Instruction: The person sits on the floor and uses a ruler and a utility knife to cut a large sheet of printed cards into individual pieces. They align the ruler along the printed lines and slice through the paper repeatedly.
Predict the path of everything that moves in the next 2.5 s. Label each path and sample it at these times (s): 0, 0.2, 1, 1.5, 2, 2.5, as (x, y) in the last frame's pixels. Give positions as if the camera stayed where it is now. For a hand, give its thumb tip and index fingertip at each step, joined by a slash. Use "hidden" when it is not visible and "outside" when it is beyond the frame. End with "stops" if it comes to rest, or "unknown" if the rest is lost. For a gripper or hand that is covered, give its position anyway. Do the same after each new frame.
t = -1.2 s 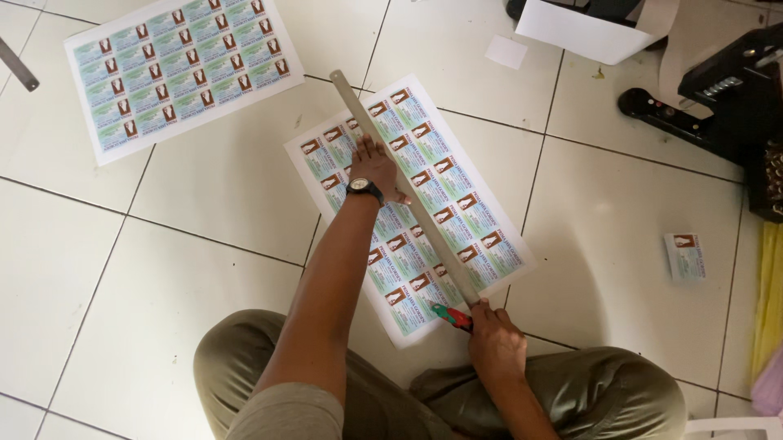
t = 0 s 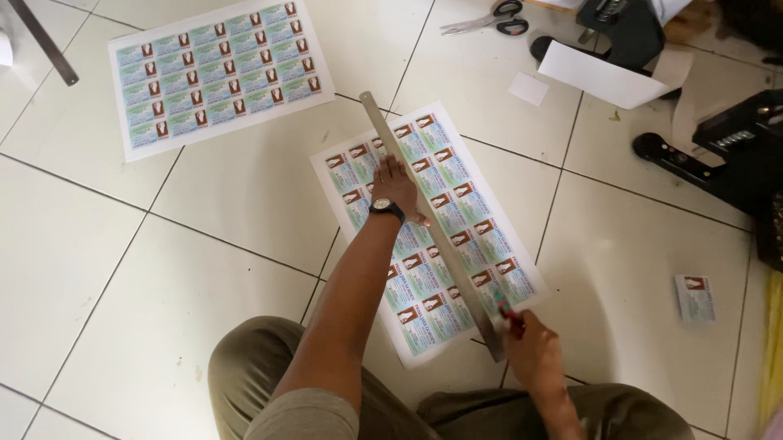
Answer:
red and green utility knife: (510, 318) (491, 227) (397, 135) (393, 138) (397, 145) (415, 185)
right hand: (508, 328)/(515, 327) (485, 239)/(491, 237) (402, 145)/(399, 124) (401, 149)/(393, 128) (404, 159)/(398, 137) (424, 199)/(415, 178)

